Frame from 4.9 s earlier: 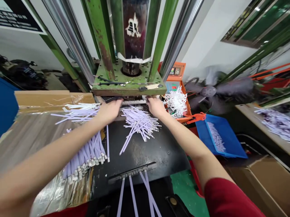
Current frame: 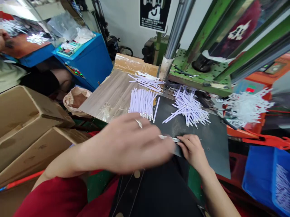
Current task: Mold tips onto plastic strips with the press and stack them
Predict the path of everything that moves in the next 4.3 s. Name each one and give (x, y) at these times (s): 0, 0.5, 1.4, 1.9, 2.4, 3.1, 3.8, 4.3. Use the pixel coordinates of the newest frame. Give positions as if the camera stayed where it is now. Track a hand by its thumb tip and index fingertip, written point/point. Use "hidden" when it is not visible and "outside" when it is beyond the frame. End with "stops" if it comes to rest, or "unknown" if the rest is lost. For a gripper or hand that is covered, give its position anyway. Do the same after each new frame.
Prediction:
slotted metal jig bar: (173, 139) (163, 137) (163, 137) (171, 137) (177, 138) (165, 137) (161, 137) (166, 138)
set of four lavender strips: hidden hidden (204, 113) (207, 142) (182, 155) (170, 158) (175, 158) (168, 158)
left hand: (155, 149)/(160, 148) (133, 114)/(140, 112) (169, 130)/(173, 125) (168, 131)/(171, 133) (170, 137)/(173, 139) (159, 123)/(165, 122) (150, 122)/(138, 101) (155, 136)/(155, 137)
right hand: (182, 143)/(178, 139) (140, 106)/(150, 109) (186, 123)/(187, 127) (189, 137)/(187, 139) (184, 142)/(180, 138) (173, 122)/(168, 118) (182, 143)/(177, 144) (181, 142)/(177, 138)

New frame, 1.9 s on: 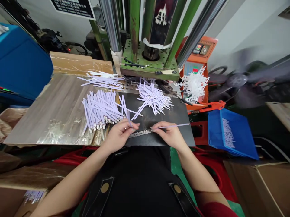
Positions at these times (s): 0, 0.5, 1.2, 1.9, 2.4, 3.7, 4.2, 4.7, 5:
slotted metal jig bar: hidden hidden hidden hidden (147, 84) hidden (156, 118) (155, 128) (156, 127)
slotted metal jig bar: (141, 133) (148, 131) (137, 135) (132, 136) (138, 135) (143, 134) stops
set of four lavender strips: hidden hidden hidden hidden (147, 79) hidden (170, 116) (152, 95) hidden
set of four lavender strips: (170, 126) (154, 146) (145, 153) (148, 151) (143, 154) (149, 153) stops
left hand: (134, 129)/(138, 130) (138, 133)/(142, 135) (127, 123)/(134, 120) (108, 128)/(86, 109) (123, 139)/(124, 140) unknown
right hand: (155, 128)/(154, 129) (153, 133)/(149, 131) (140, 117)/(136, 114) (150, 135)/(146, 138) (151, 134)/(146, 132) unknown

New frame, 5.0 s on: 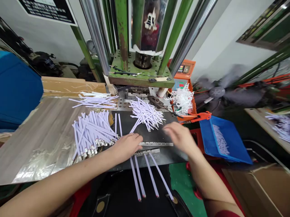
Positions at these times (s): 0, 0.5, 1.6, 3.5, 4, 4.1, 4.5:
large bunch of tipped lavender strips: (146, 114) (146, 114) (146, 112) (264, 160) (225, 144) (223, 141) (223, 141)
left hand: (140, 146)/(139, 143) (133, 127)/(135, 126) (134, 117)/(136, 118) unknown
right hand: (166, 132)/(164, 134) (191, 81)/(189, 82) (149, 106)/(147, 101) (265, 152)/(276, 151) (242, 147)/(247, 153) (236, 148)/(242, 151) (207, 148)/(206, 145)

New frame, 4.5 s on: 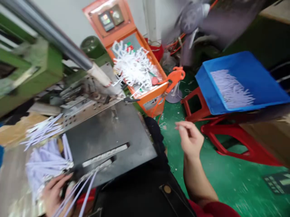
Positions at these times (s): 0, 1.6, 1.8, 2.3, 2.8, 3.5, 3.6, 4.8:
slotted metal jig bar: (105, 155) (105, 155) (105, 155) (105, 155) (105, 155) (105, 155) (106, 155) (85, 175)
slotted metal jig bar: hidden (83, 103) (78, 104) (71, 110) (71, 110) hidden hidden hidden
set of four lavender strips: hidden (87, 108) (84, 110) (77, 111) stops
right hand: (181, 127)/(178, 125) (79, 96)/(76, 92) (76, 100)/(72, 95) (127, 200)/(125, 198) (147, 152)/(150, 144) (98, 179)/(97, 168) (98, 163)/(102, 152) (80, 169)/(85, 165)

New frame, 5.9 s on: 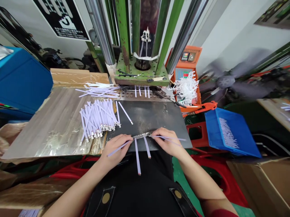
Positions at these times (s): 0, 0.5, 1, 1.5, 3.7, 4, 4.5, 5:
slotted metal jig bar: (141, 136) (140, 136) (142, 135) (142, 141) (138, 141) stops
slotted metal jig bar: hidden hidden hidden hidden (148, 94) (155, 118) stops
set of four lavender strips: (143, 149) (142, 150) (143, 149) (140, 158) (140, 152) stops
left hand: (129, 141)/(132, 142) (128, 141)/(130, 141) (128, 141)/(129, 142) (129, 142)/(131, 145) (132, 94)/(136, 94) (142, 109)/(144, 102) unknown
right hand: (153, 136)/(151, 138) (153, 135)/(151, 138) (158, 126)/(153, 128) (154, 129)/(148, 126) (161, 97)/(159, 95) (160, 103)/(157, 103) (140, 72)/(141, 76) (146, 81)/(147, 82)

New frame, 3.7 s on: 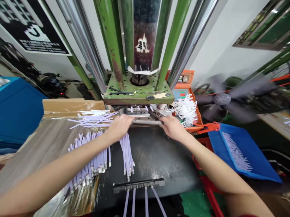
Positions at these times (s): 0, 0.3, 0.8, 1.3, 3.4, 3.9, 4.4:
slotted metal jig bar: (139, 185) (139, 185) (139, 185) (139, 185) hidden (133, 109) hidden
slotted metal jig bar: (147, 122) (156, 151) stops
set of four lavender strips: (141, 110) (141, 110) (136, 112) (136, 113) (152, 131) stops
set of four lavender strips: (141, 202) (141, 202) (141, 202) (141, 202) hidden (133, 116) (133, 116)
left hand: (130, 122)/(134, 120) (141, 139)/(143, 131) unknown
right hand: (161, 123)/(158, 121) (161, 132)/(157, 132) (137, 97)/(139, 102) (144, 106)/(145, 108) unknown

